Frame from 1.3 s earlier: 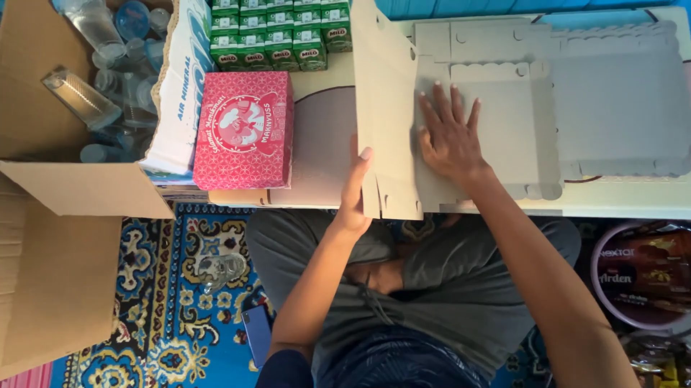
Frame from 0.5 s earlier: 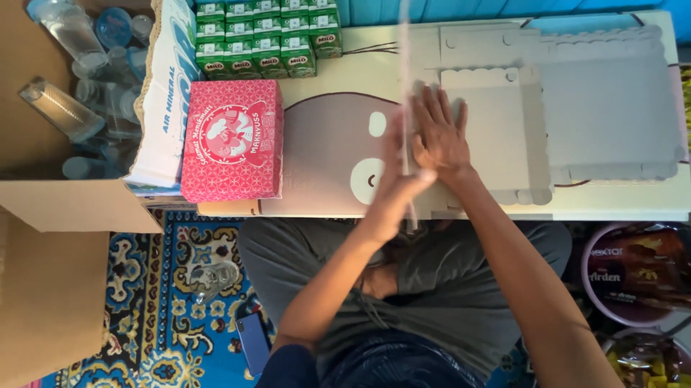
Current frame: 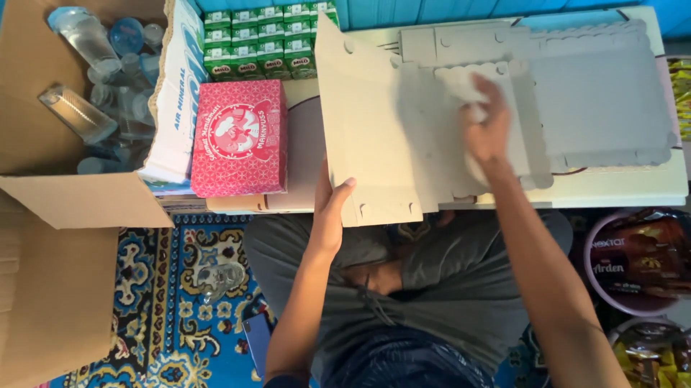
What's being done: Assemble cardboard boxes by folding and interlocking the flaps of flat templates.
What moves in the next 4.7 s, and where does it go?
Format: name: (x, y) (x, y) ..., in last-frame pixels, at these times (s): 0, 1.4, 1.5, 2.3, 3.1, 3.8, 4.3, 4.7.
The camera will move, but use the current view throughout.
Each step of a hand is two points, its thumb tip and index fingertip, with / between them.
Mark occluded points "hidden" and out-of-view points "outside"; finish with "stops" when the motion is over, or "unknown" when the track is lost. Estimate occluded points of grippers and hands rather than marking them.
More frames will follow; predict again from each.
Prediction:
pink-printed cardboard box template: (426, 135) (450, 124) (452, 124) (440, 124) (437, 124) (435, 127) (441, 146) (440, 147)
left hand: (355, 177)/(335, 141) (438, 270)/(439, 245) (432, 264)/(443, 249) (384, 127)/(380, 99) (389, 127)/(376, 105) (389, 128)/(372, 105) (368, 132)/(384, 127) (379, 134)/(383, 135)

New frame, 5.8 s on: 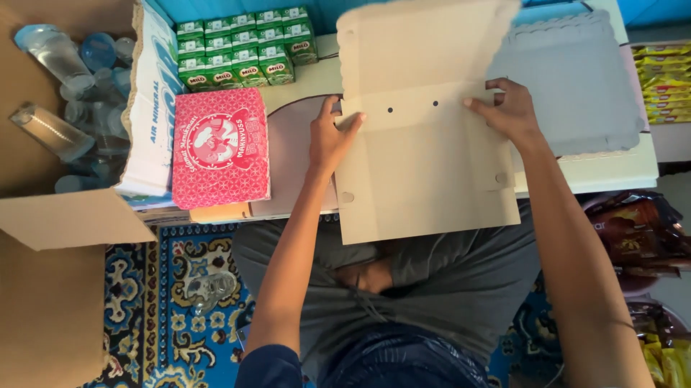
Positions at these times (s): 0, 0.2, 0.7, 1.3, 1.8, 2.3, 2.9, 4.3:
left hand: (365, 114)/(336, 98) (358, 121)/(341, 96) (334, 152)/(338, 144) (340, 312)/(337, 304) (357, 327)/(360, 319) (367, 343)/(370, 333) (357, 289)/(345, 271) (386, 215)/(367, 190)
right hand: (471, 102)/(486, 90) (489, 109)/(497, 85) (537, 151)/(539, 142) (571, 242)/(567, 234) (596, 264)/(589, 256) (616, 277)/(610, 261) (555, 226)/(554, 215) (485, 199)/(505, 172)

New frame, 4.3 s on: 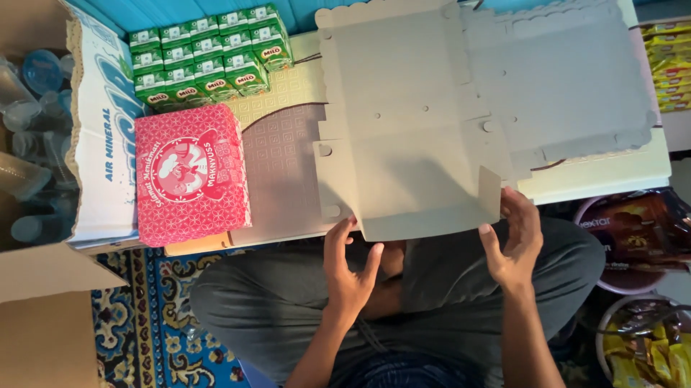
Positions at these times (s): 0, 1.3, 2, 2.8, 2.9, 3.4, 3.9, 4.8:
pink-printed cardboard box template: (404, 122) (405, 117) (406, 117) (405, 118) (404, 118) (405, 118) (414, 109) (393, 92)
left hand: (378, 246)/(355, 221) (373, 217)/(356, 206) (374, 221)/(350, 198) (383, 223)/(349, 186) (390, 224)/(352, 183) (389, 227)/(343, 178) (394, 246)/(343, 195) (381, 205)/(319, 141)
right hand: (487, 224)/(507, 192) (476, 197)/(492, 176) (474, 199)/(505, 170) (478, 203)/(500, 173) (477, 206)/(498, 173) (502, 177)/(499, 168) (513, 189)/(512, 166) (500, 143)/(488, 124)

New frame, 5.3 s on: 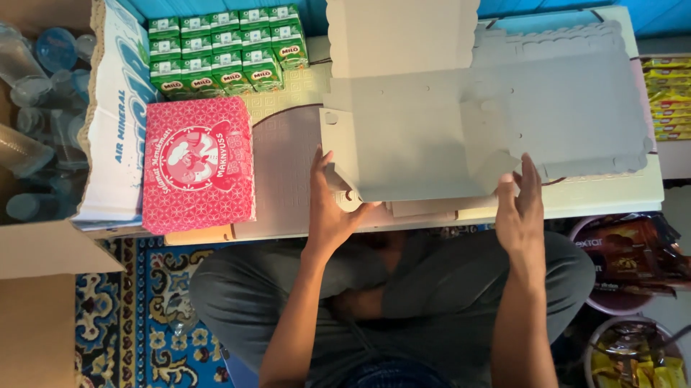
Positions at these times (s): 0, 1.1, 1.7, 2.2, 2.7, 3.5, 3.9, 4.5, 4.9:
pink-printed cardboard box template: (405, 99) (408, 96) (405, 88) (400, 87) (393, 89) (383, 97) stops
left hand: (381, 200)/(328, 149) (374, 191)/(355, 161) (370, 183)/(358, 160) (375, 186)/(356, 160) (373, 185)/(352, 158) (367, 185)/(327, 150) (367, 183)/(346, 158) (364, 184)/(358, 163) (364, 182)/(360, 160)
right hand: (508, 175)/(527, 157) (477, 182)/(492, 152) (474, 171)/(488, 151) (473, 171)/(498, 144) (446, 169)/(464, 137) (370, 178)/(363, 166) (365, 165)/(358, 160) (367, 162)/(354, 159) (370, 160)/(359, 150)

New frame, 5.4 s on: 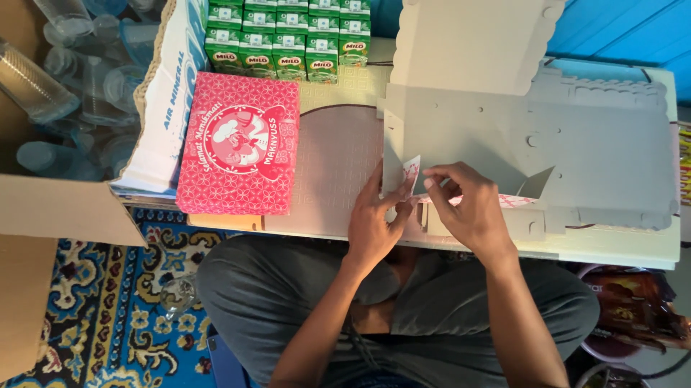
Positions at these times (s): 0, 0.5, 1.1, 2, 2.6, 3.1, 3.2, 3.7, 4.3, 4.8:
left hand: (414, 200)/(414, 178) (417, 202)/(417, 178) (415, 206)/(417, 184) (388, 189)/(378, 168) (406, 188)/(403, 164) stops
right hand: (432, 181)/(426, 173) (429, 178)/(428, 181) (424, 179)/(425, 188) stops

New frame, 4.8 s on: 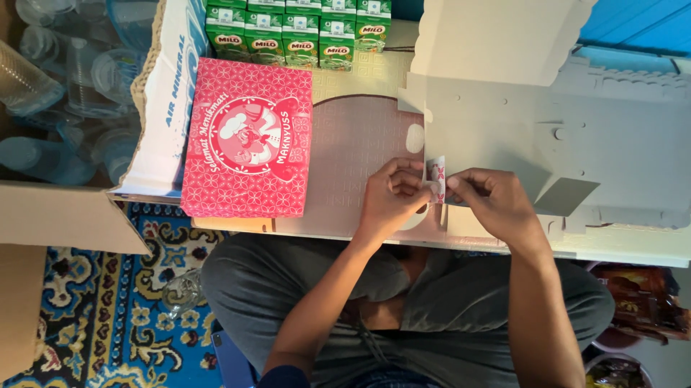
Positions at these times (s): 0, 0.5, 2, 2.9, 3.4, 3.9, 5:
right hand: (450, 177)/(443, 184) (446, 185)/(440, 183) (443, 186)/(440, 189) (443, 184)/(442, 192) (443, 183)/(441, 192) (444, 183)/(442, 192) (443, 189)/(441, 181)

